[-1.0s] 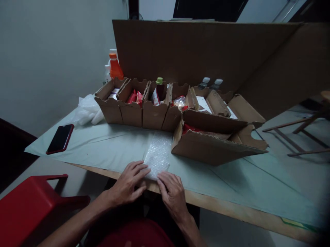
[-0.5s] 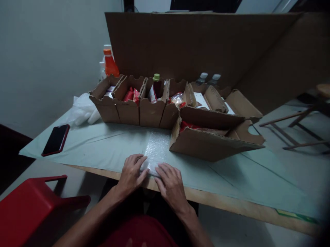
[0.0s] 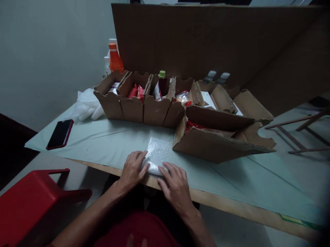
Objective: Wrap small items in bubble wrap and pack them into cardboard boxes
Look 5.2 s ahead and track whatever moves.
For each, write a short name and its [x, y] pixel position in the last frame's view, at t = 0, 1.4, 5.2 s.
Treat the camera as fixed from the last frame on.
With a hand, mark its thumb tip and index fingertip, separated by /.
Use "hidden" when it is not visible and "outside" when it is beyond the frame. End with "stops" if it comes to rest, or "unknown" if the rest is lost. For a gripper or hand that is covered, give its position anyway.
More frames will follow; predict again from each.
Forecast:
bubble wrap sheet: [156, 157] [165, 177] hidden
left hand: [147, 164]/[149, 153] [164, 181]/[162, 159] [245, 245]/[260, 215]
right hand: [163, 175]/[159, 167] [171, 187]/[164, 170] unknown

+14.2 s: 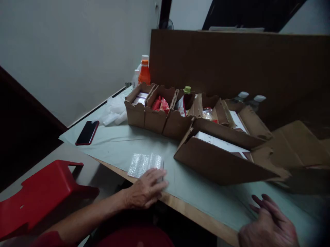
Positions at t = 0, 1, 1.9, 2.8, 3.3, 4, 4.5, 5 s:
bubble wrap sheet: [146, 165] [174, 178] [186, 186] [199, 192] [199, 192] [194, 193] [187, 196] [155, 186]
left hand: [157, 190]/[165, 180] [144, 170]/[143, 171] [146, 171]/[146, 160] [182, 159]/[183, 146] [170, 171]/[174, 163] [161, 173]/[162, 166] [145, 161]/[147, 159] [154, 151]/[162, 143]

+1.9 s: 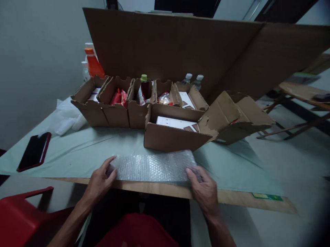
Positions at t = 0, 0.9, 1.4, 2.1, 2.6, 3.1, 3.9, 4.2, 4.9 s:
bubble wrap sheet: [154, 167] [166, 168] [166, 168] [164, 170] [158, 175] [127, 179] [130, 155] [127, 158] [129, 160]
left hand: [116, 168]/[116, 157] [149, 144]/[148, 133] [139, 159]/[143, 151] [132, 164]/[133, 157] [115, 158]/[117, 155] [121, 146]/[127, 136] [122, 164]/[121, 148] [120, 177]/[122, 160] [120, 172]/[124, 160]
right hand: [186, 168]/[184, 168] [188, 144]/[188, 139] [189, 163]/[185, 156] [200, 171]/[199, 163] [188, 184]/[188, 170] [138, 215]/[132, 209] [139, 178]/[131, 170] [135, 173]/[129, 171] [137, 173]/[132, 167]

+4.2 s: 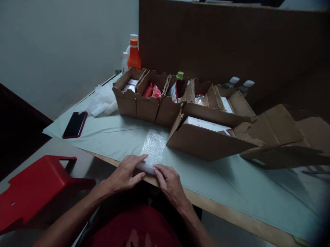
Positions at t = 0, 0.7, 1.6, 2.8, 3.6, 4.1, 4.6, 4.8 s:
bubble wrap sheet: [152, 152] [152, 155] [149, 150] [239, 118] [184, 116] [186, 120] [187, 121] [187, 132]
cardboard box with white carton: [210, 134] [210, 134] [210, 134] [210, 134] [206, 134] [204, 134] [208, 136] [212, 148]
left hand: [142, 168]/[147, 153] [142, 163]/[147, 154] [141, 152]/[137, 142] [168, 132]/[165, 124] [174, 141]/[174, 132] [173, 142]/[174, 133] [183, 143]/[177, 127] [179, 157]/[175, 142]
right hand: [157, 168]/[151, 165] [159, 169]/[155, 163] [156, 157]/[151, 152] [257, 115]/[252, 114] [184, 117]/[188, 120] [210, 114]/[207, 116] [221, 154]/[224, 145] [221, 172]/[224, 169]

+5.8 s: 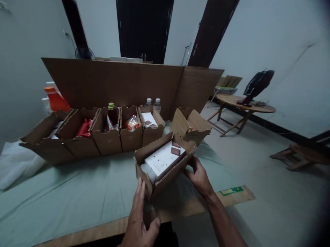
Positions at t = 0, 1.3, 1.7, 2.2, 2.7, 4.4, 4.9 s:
bubble wrap sheet: [148, 172] [180, 146] hidden hidden hidden hidden hidden
cardboard box with white carton: [164, 163] [180, 140] [177, 131] [174, 126] stops
cardboard box with white carton: [152, 123] [152, 123] [152, 123] [152, 123] [152, 123] [154, 133] [151, 167]
left hand: [155, 215]/[143, 184] [192, 192]/[186, 164] [179, 170]/[177, 156] [180, 168]/[180, 154] [181, 169]/[180, 157] [131, 171]/[133, 167] [116, 185]/[118, 179]
right hand: [181, 166]/[184, 153] [195, 146]/[187, 149] [198, 148]/[192, 148] [203, 138]/[196, 137] unknown

